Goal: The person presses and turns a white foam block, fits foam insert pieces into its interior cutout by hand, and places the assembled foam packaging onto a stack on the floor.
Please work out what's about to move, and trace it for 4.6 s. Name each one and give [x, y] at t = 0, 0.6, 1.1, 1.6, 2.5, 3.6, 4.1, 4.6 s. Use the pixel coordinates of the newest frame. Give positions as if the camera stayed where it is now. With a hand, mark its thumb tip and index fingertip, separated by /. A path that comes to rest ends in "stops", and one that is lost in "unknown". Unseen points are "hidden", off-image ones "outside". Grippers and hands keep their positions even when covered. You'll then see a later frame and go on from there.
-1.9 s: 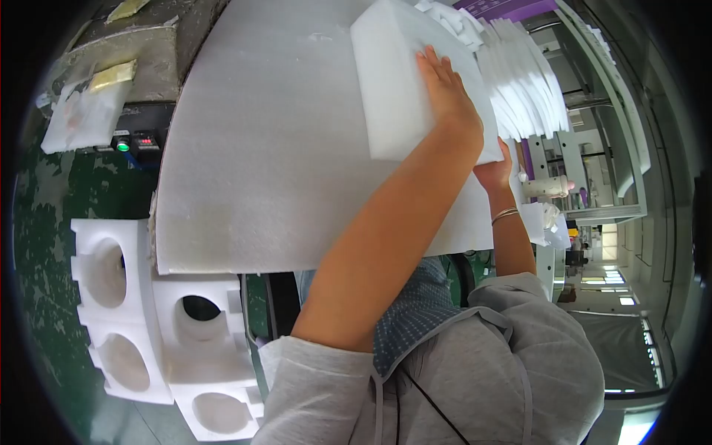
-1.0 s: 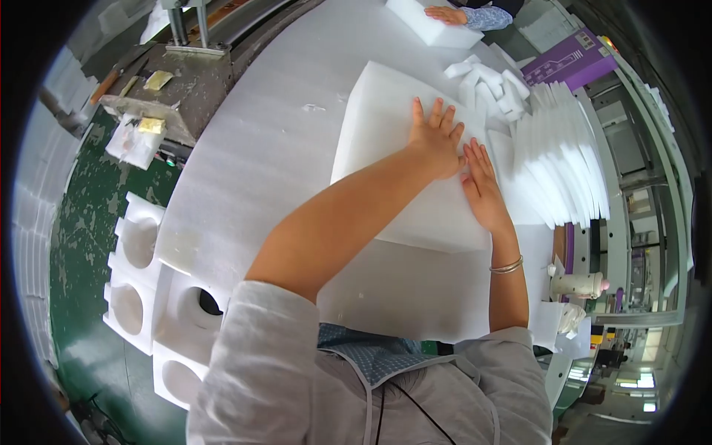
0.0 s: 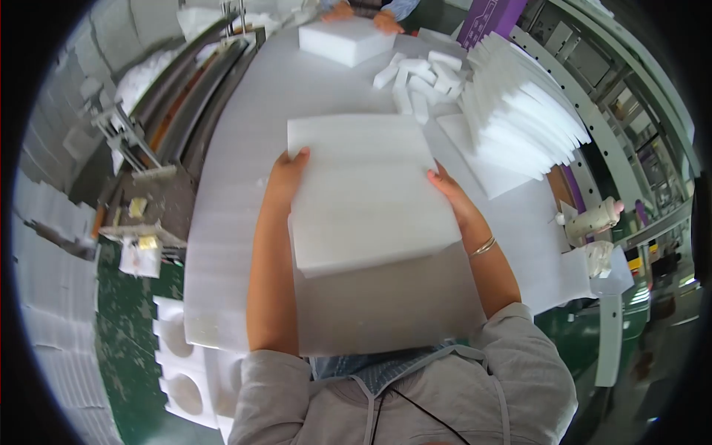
white foam block with cutout: [367, 191] [424, 131] [425, 138] [441, 150] [432, 160] [428, 140] [419, 99] [474, 157]
left hand: [311, 148]/[305, 149] [351, 170]/[367, 92] [392, 175]/[402, 110] [406, 184]/[411, 141] [404, 195]/[415, 154] [387, 164]/[392, 121] [383, 163]/[352, 106] [429, 171]/[379, 104]
right hand: [428, 172]/[430, 158] [484, 173]/[514, 117] [482, 182]/[515, 120] [491, 202]/[530, 144] [463, 201]/[462, 165] [531, 419]/[538, 422] [574, 184]/[575, 149] [538, 183]/[549, 152]

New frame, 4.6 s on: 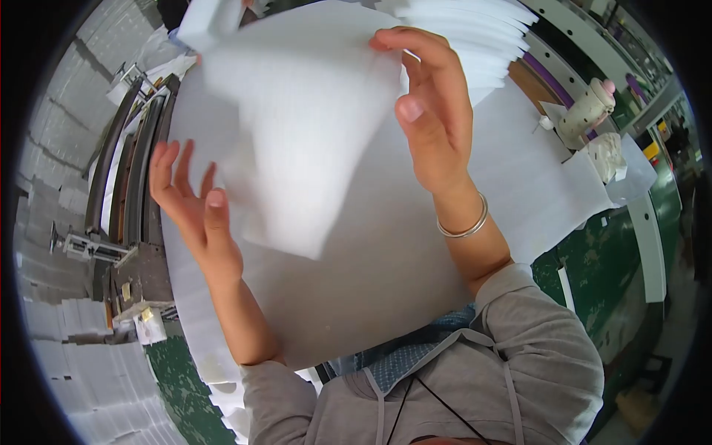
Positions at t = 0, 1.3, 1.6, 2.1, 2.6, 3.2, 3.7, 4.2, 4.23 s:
white foam block with cutout: [306, 117] [249, 219] [238, 185] [275, 167] [273, 168] [265, 158] [251, 163] [240, 172] [240, 173]
left hand: [215, 188]/[168, 145] [215, 246]/[158, 173] [237, 258]/[143, 179] [252, 204]/[190, 147] [273, 222]/[202, 181] [286, 214]/[204, 172] [206, 189]/[182, 151] [185, 195]/[175, 160] [187, 196]/[175, 162]
right hand: [393, 99]/[385, 40] [365, 276]/[328, 135] [396, 165]/[353, 50] [373, 110]/[340, 59] [306, 182]/[334, 85] [304, 183]/[339, 73] [335, 154]/[313, 112] [317, 172]/[294, 137] [318, 175]/[294, 139]

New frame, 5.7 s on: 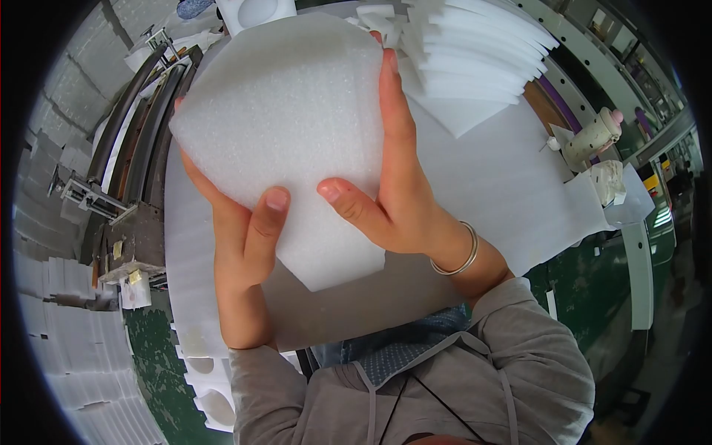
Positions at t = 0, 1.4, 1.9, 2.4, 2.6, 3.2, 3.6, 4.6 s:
white foam block with cutout: [295, 139] [315, 120] [309, 122] [324, 105] [318, 113] [318, 104] [331, 138] [314, 88]
left hand: [287, 185]/[182, 108] [263, 151]/[244, 113] [267, 174]/[250, 134] [265, 147]/[233, 100] [293, 154]/[231, 99] [318, 166]/[244, 93] [304, 186]/[219, 106] [283, 241]/[229, 158]
right hand: [323, 188]/[375, 55] [391, 105]/[380, 79] [394, 119]/[387, 100] [396, 101]/[391, 67] [395, 106]/[389, 69] [398, 117]/[391, 62] [417, 101]/[417, 59] [444, 125]/[428, 89]

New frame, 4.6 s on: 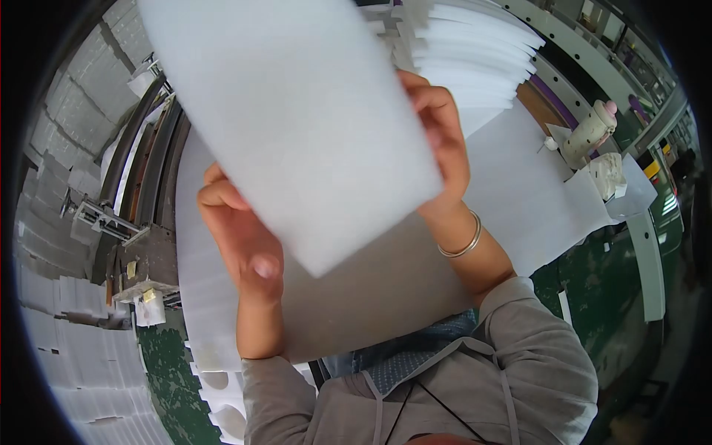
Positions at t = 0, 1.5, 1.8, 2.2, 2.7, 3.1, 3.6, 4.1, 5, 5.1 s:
white foam block with cutout: [300, 120] [319, 112] [342, 121] [324, 149] [323, 149] [317, 144] [323, 150] [321, 150] [343, 136] [342, 126]
left hand: [283, 256]/[233, 185] [312, 193]/[242, 131] [299, 190]/[223, 138] [297, 187]/[233, 136] [321, 202]/[244, 150] [314, 202]/[227, 142] [315, 193]/[215, 131] [316, 194]/[226, 126] [322, 269]/[249, 197] [341, 393]/[303, 380]
right hand: [422, 141]/[403, 110] [388, 122]/[377, 80] [404, 112]/[405, 63] [402, 118]/[391, 82] [401, 144]/[389, 86] [405, 130]/[395, 92] [406, 127]/[390, 72] [415, 145]/[383, 86] [380, 113]/[400, 48] [384, 108]/[406, 46]

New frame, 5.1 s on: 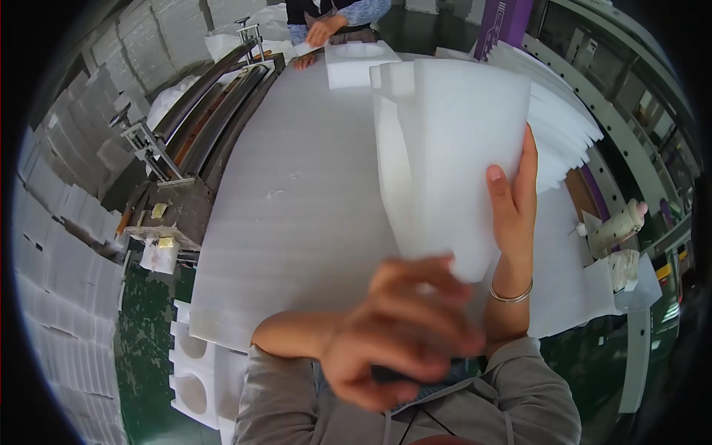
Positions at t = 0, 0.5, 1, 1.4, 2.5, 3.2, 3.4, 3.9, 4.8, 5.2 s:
white foam block with cutout: [448, 165] [432, 167] [440, 166] [447, 166] [429, 167] [414, 167] [408, 162] [395, 147] [394, 135] [416, 132]
left hand: [410, 384]/[427, 355] outside [377, 427]/[395, 435] [424, 230]/[392, 147] [420, 202]/[369, 125] [411, 194]/[363, 130] [413, 188]/[359, 126] [372, 154]/[326, 114] [392, 176]/[329, 118] [408, 196]/[365, 132]

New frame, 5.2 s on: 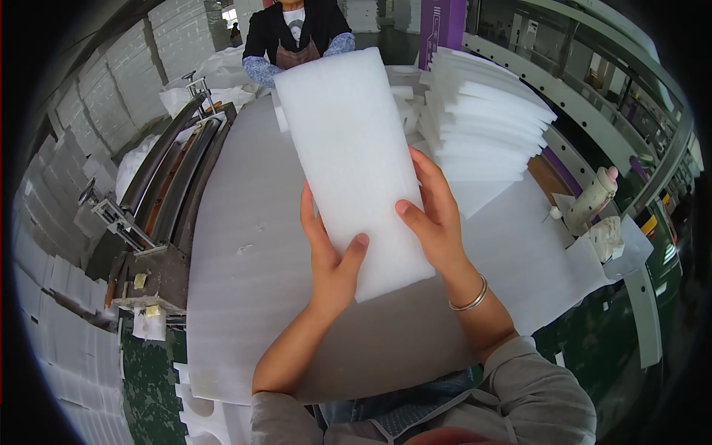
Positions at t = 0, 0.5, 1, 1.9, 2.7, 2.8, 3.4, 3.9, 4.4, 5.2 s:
white foam block with cutout: [354, 172] [347, 175] [345, 185] [361, 198] [385, 221] [389, 232] [397, 236] [413, 240] [405, 244] [348, 287]
left hand: [359, 237]/[305, 183] [345, 238]/[300, 193] [335, 238]/[275, 179] [363, 253]/[302, 192] [353, 265]/[274, 195] [362, 278]/[292, 211] [388, 355]/[378, 347] [400, 359]/[382, 340] [360, 307]/[345, 255] [291, 275]/[311, 243]
right hand: [397, 203]/[408, 151] [400, 209]/[405, 165] [398, 214]/[407, 162] [375, 231]/[422, 155] [416, 240]/[457, 157] [419, 258]/[445, 177] [439, 356]/[415, 343] [429, 371]/[413, 357] [443, 319]/[423, 292] [373, 310]/[325, 269]

